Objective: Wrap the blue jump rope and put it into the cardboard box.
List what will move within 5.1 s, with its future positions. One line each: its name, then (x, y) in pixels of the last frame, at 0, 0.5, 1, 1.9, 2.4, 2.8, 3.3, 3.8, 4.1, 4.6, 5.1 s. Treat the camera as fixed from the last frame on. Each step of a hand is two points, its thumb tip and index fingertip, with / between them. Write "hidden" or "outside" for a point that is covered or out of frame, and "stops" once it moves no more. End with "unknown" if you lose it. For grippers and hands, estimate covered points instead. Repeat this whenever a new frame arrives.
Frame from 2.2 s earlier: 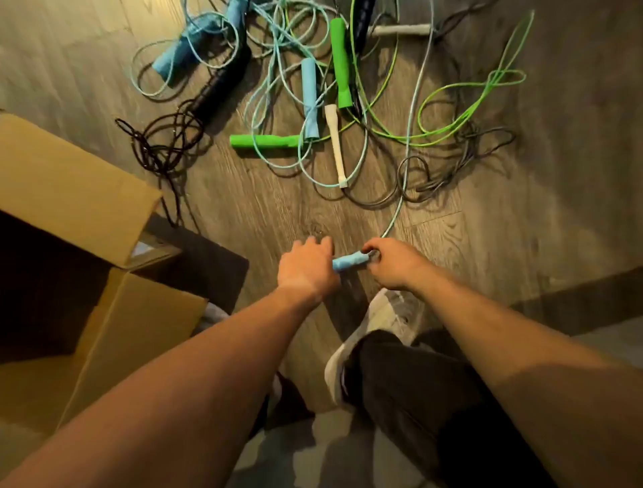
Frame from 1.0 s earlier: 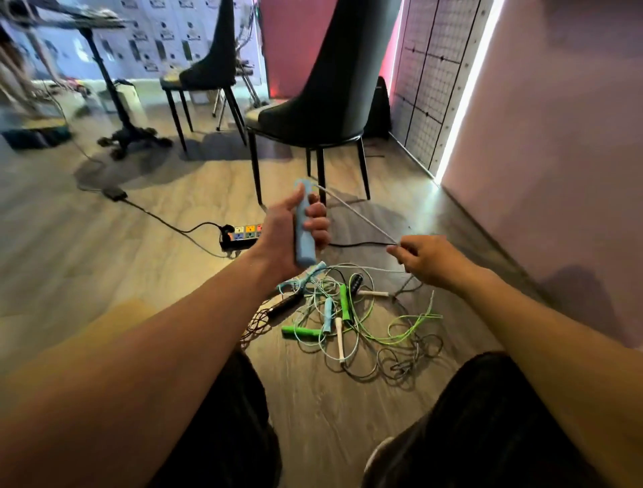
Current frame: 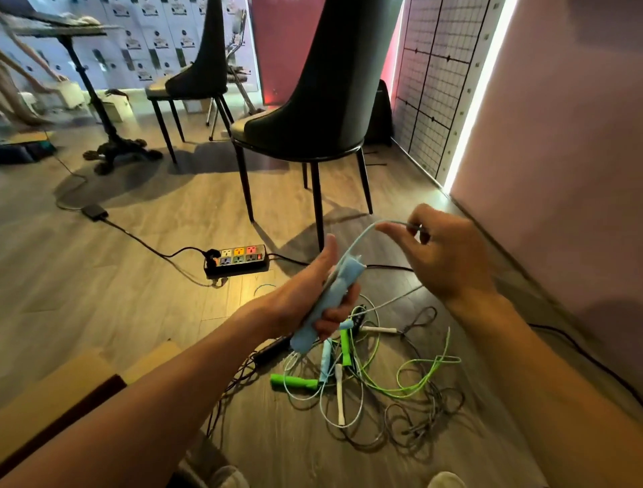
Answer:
light blue jump rope: (328, 300) (274, 228) (223, 224) (269, 212) (298, 229) (323, 271) (230, 222) (285, 241) (318, 295) (287, 229) (278, 245)
left hand: (335, 239)/(351, 302) (249, 205)/(263, 199) (211, 198)/(222, 189) (246, 194)/(262, 179) (300, 231)/(314, 243) (332, 236)/(340, 273) (204, 208)/(218, 201) (293, 233)/(305, 242) (335, 253)/(345, 304) (275, 207)/(289, 204) (283, 223)/(296, 230)
right hand: (379, 224)/(409, 238) (339, 286)/(370, 317) (341, 274)/(361, 287) (343, 293)/(374, 328) (346, 251)/(364, 256) (371, 236)/(406, 264) (353, 294)/(379, 319) (355, 247)/(356, 247) (376, 231)/(388, 243) (341, 286)/(358, 318) (333, 278)/(345, 285)

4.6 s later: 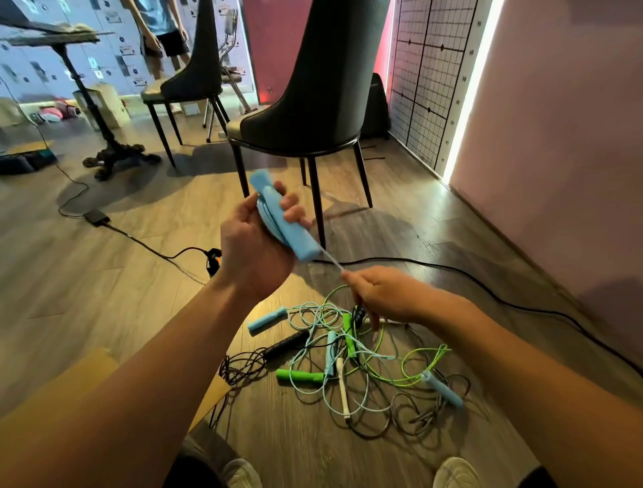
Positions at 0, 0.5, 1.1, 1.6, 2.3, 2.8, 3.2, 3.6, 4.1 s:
light blue jump rope: (284, 217) (276, 234) (319, 272) (280, 205) (314, 284) (304, 244) (220, 224) (265, 231) (302, 238)
left hand: (271, 196)/(284, 191) (280, 213)/(293, 219) (330, 229)/(336, 261) (253, 179)/(278, 173) (346, 245)/(341, 289) (301, 193)/(315, 226) (188, 203)/(208, 207) (253, 192)/(271, 203) (293, 192)/(311, 203)
right hand: (340, 272)/(358, 304) (331, 263)/(344, 270) (368, 225)/(407, 256) (339, 292)/(369, 320) (356, 249)/(384, 256) (365, 243)/(357, 238) (398, 249)/(397, 260) (376, 267)/(396, 282) (338, 248)/(329, 257)

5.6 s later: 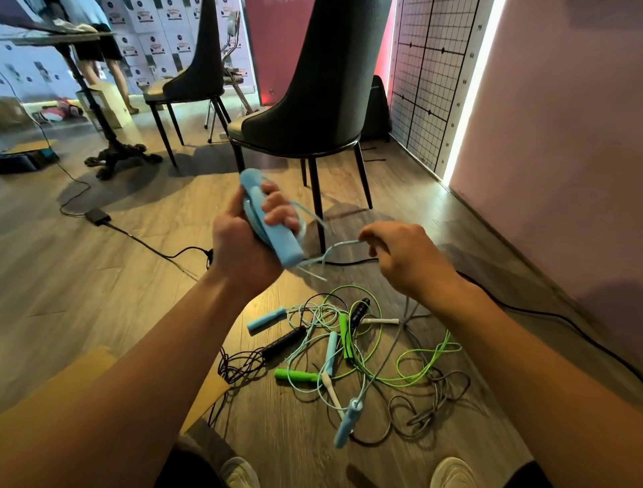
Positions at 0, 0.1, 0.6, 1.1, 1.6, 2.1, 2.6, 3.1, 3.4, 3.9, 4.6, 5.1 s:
light blue jump rope: (271, 220) (255, 214) (208, 240) (220, 236) (217, 238) (207, 231) (191, 240) (233, 233) (297, 267) (298, 236) (310, 284) (296, 217)
left hand: (260, 184)/(276, 192) (230, 189)/(247, 193) (173, 225)/(195, 227) (194, 213)/(212, 217) (196, 218)/(211, 218) (184, 222)/(194, 218) (157, 226)/(180, 226) (231, 197)/(243, 212) (316, 227)/(316, 258) (278, 197)/(301, 210) (328, 244)/(333, 287) (267, 187)/(295, 194)
right hand: (374, 239)/(359, 234) (381, 253)/(370, 258) (369, 247)/(367, 255) (376, 247)/(380, 255) (381, 239)/(381, 246) (358, 266)/(361, 261) (369, 251)/(382, 259) (386, 269)/(378, 243) (355, 258)/(372, 189) (340, 273)/(340, 292) (355, 232)/(373, 241) (331, 280)/(344, 304)

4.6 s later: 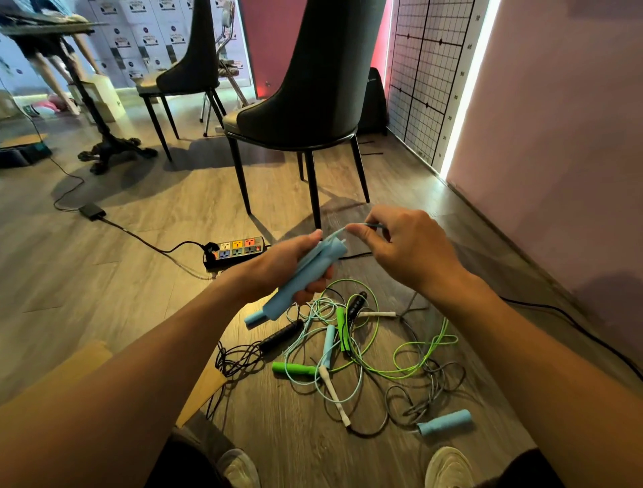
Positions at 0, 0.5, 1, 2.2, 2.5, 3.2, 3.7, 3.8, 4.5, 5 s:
light blue jump rope: (305, 276) (291, 208) (264, 225) (297, 220) (265, 215) (301, 282) (310, 245) (301, 239) (286, 230) (296, 231)
left hand: (323, 236)/(329, 278) (261, 178)/(290, 184) (262, 197)/(277, 212) (283, 181)/(310, 193) (233, 188)/(260, 192) (323, 242)/(326, 282) (298, 186)/(326, 228) (286, 182)/(314, 219) (274, 182)/(282, 204) (285, 186)/(289, 214)
right hand: (350, 223)/(368, 233) (327, 271)/(340, 296) (318, 283)/(324, 296) (356, 234)/(369, 278) (320, 274)/(348, 305) (358, 226)/(361, 239) (347, 225)/(345, 253) (344, 240)/(336, 237) (322, 282)/(315, 255) (339, 204)/(313, 230)

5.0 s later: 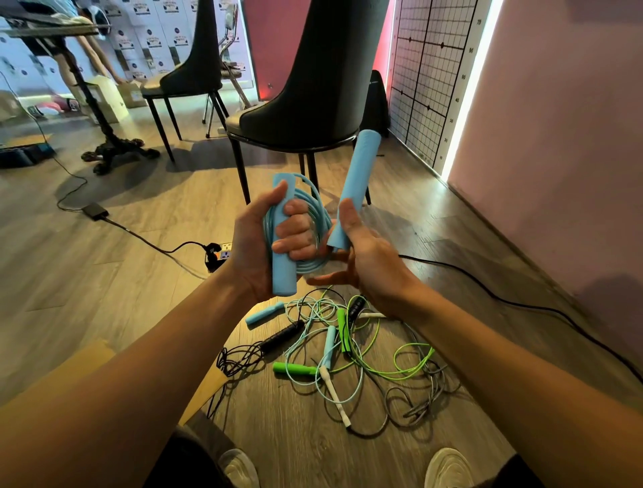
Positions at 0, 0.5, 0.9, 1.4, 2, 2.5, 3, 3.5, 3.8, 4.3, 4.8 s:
light blue jump rope: (299, 231) (272, 234) (241, 234) (146, 258) outside (67, 483) outside outside outside outside outside
left hand: (289, 187)/(292, 215) (265, 193)/(263, 220) (237, 200)/(240, 227) (151, 221)/(169, 247) (8, 328)/(34, 339) (61, 480)/(41, 487) outside outside outside outside outside
right hand: (341, 206)/(316, 231) (312, 202)/(286, 236) (266, 211)/(247, 220) (175, 244)/(154, 211) (1, 339)/(17, 320) (67, 471)/(86, 448) outside/(89, 467) (56, 477)/(60, 458) outside/(57, 481) (79, 485)/(95, 475) outside

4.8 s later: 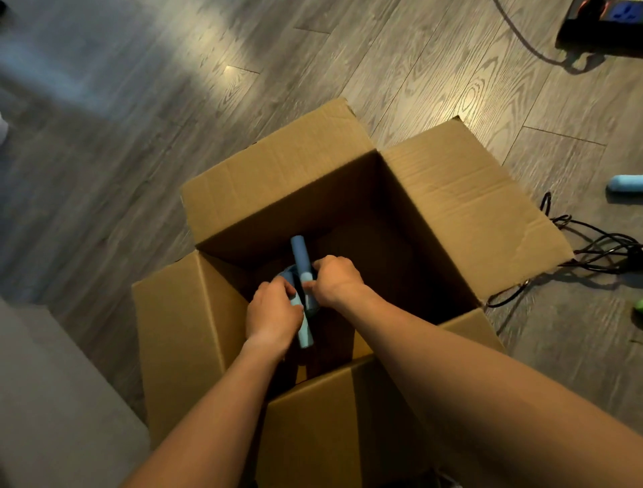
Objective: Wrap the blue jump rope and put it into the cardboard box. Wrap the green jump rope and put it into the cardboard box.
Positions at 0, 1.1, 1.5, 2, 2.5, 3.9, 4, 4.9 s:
light blue jump rope: (301, 292) (308, 277) (318, 275) (318, 275) (318, 275) hidden hidden hidden
green jump rope: (639, 307) (639, 307) (639, 307) (639, 307) outside hidden hidden hidden
left hand: (300, 303)/(293, 286) (262, 267)/(267, 223) (319, 237)/(332, 216) outside outside unknown
right hand: (304, 283)/(311, 265) (312, 267)/(329, 257) (422, 263)/(444, 250) outside outside unknown

